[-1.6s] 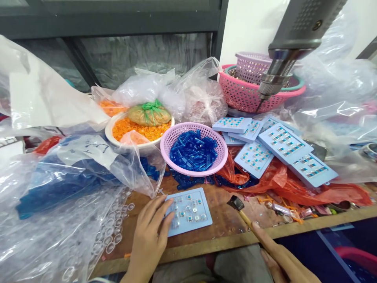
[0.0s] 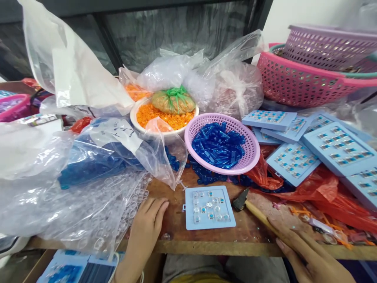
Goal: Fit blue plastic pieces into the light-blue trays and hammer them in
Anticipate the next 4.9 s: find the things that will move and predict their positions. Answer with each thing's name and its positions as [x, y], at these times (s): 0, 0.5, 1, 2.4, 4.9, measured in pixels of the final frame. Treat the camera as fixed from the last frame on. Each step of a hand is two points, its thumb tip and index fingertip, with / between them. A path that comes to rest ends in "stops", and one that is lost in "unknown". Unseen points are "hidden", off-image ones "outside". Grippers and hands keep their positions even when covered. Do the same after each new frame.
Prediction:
light-blue plastic tray: [209, 208] [209, 208] [209, 208] [216, 212] hidden
left hand: [166, 204]/[168, 201] [168, 205]/[167, 198] [179, 204]/[178, 194] [204, 209]/[209, 203] unknown
right hand: [285, 246]/[271, 220] [282, 235]/[266, 216] [276, 194]/[255, 185] [241, 179]/[232, 175] unknown

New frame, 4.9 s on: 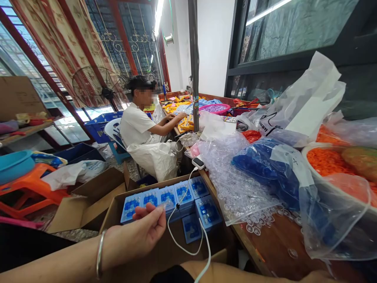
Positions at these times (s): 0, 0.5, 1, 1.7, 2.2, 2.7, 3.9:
left hand: [143, 227]/[149, 242] [146, 228]/[148, 245] [142, 240]/[125, 231] [162, 239]/[138, 224] unknown

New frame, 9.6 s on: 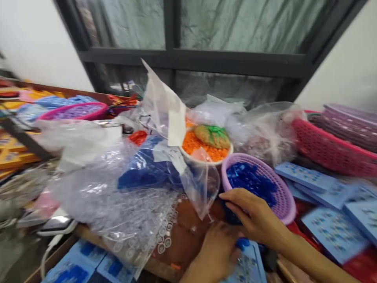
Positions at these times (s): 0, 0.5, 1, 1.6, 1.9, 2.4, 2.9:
light-blue plastic tray: [246, 265] [243, 266] [241, 268] [242, 268] [241, 268] [243, 266] [243, 258]
left hand: [246, 255]/[249, 241] [234, 246]/[243, 239] [233, 246]/[242, 240] [235, 249]/[242, 245] [232, 248]/[241, 249] [232, 242]/[240, 232] [227, 280]/[233, 233]
right hand: [230, 203]/[219, 200] [260, 247]/[249, 232] [248, 246]/[242, 240] [250, 246]/[247, 252] [251, 247]/[247, 253] [260, 248]/[252, 244] outside

